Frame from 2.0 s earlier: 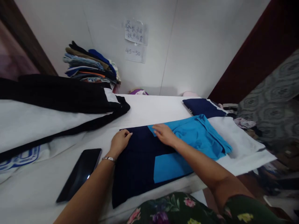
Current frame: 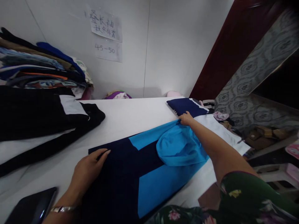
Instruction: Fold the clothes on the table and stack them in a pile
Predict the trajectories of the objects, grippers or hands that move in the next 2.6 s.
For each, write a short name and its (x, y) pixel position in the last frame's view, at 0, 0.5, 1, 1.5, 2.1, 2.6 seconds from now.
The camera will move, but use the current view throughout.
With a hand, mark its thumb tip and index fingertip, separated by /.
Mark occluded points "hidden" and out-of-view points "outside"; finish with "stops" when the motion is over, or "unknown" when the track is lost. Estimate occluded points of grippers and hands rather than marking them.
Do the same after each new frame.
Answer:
navy and light blue hoodie: (154, 159) (152, 162) (152, 160) (148, 157) (148, 154) (153, 156)
right hand: (182, 122)/(180, 122) (191, 129)/(188, 130) (180, 126)/(181, 125) (177, 120)/(176, 120) (172, 118)/(170, 118) (173, 136)/(172, 139)

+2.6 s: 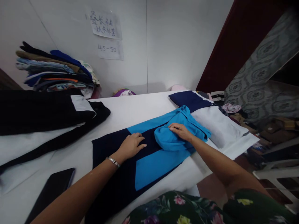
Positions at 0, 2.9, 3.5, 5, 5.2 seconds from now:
navy and light blue hoodie: (152, 146) (152, 147) (152, 146) (147, 144) (146, 144)
left hand: (146, 144)/(145, 140) (133, 147)/(133, 140) (129, 134)/(127, 131) (118, 128)/(115, 129) (118, 129)/(115, 129)
right hand: (170, 128)/(170, 131) (176, 118)/(177, 115) (180, 115)/(178, 112) (175, 114)/(177, 111) unknown

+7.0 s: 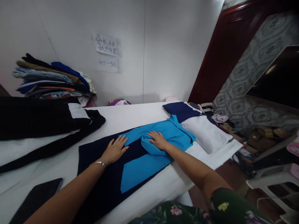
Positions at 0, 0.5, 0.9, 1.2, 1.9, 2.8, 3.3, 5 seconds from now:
navy and light blue hoodie: (139, 151) (141, 154) (143, 154) (144, 154) (146, 155) (146, 156) (146, 154) (141, 154)
left hand: (127, 147)/(128, 139) (128, 147)/(128, 139) (118, 147)/(116, 139) (98, 163)/(89, 156) (95, 191)/(94, 181) (71, 220)/(85, 203) (92, 169)/(85, 169) (95, 158)/(91, 159)
right hand: (148, 140)/(146, 133) (145, 145)/(145, 137) (145, 153)/(144, 143) (145, 152)/(144, 143) (145, 167)/(140, 156) (149, 183)/(137, 183) (146, 158)/(144, 147) (143, 158)/(142, 146)

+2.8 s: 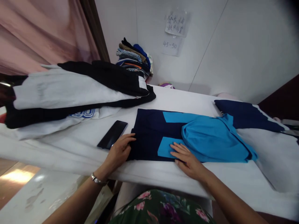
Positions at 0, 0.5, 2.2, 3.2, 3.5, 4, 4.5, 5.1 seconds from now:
navy and light blue hoodie: (183, 137) (181, 136) (177, 133) (213, 134) (219, 137) (221, 135) (211, 135) (207, 133)
left hand: (129, 145)/(135, 141) (143, 124)/(138, 122) (146, 117)/(143, 117) unknown
right hand: (178, 158)/(168, 152) (180, 139)/(181, 129) (178, 137)/(180, 127) (254, 128)/(238, 123) (260, 131)/(245, 127) (256, 133)/(256, 122) (223, 132)/(225, 127) (222, 131)/(225, 126)

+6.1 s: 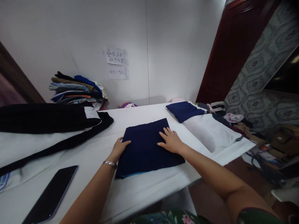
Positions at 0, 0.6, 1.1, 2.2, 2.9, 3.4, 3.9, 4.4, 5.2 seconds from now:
navy and light blue hoodie: (149, 147) (151, 149) (152, 148) (164, 137) (162, 137) (162, 137) (161, 136) (161, 139) (160, 141)
left hand: (130, 141)/(122, 137) (132, 142)/(126, 136) (131, 141)/(126, 137) (145, 149)/(143, 150) (135, 136)/(136, 134) (133, 137)/(135, 137) (151, 136)/(148, 131) (150, 138)/(148, 132) (148, 138)/(147, 133)
right hand: (156, 144)/(158, 133) (159, 127)/(162, 124) (163, 130)/(166, 124) (176, 122)/(174, 114) (178, 160)/(183, 148) (178, 162)/(181, 148) (169, 135)/(173, 129) (164, 126)/(165, 121) (153, 120)/(154, 116)

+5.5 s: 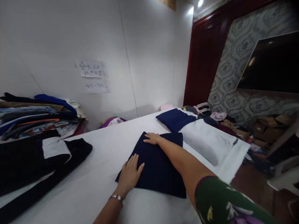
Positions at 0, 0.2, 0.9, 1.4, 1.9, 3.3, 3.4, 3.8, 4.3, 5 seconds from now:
navy and light blue hoodie: (156, 166) (155, 164) (157, 160) (158, 160) (147, 176) (150, 175) (149, 176) (148, 178) (146, 185) (210, 124)
left hand: (142, 164)/(138, 156) (142, 164)/(138, 155) (138, 161)/(135, 155) (134, 182)/(135, 181) unknown
right hand: (143, 141)/(144, 135) (145, 138)/(146, 134) (171, 135)/(171, 132) (174, 139)/(174, 137) (176, 162)/(174, 152) (170, 152)/(170, 146) (173, 155)/(172, 149) (174, 155)/(172, 161) (176, 160)/(172, 157) (231, 111)/(229, 109)

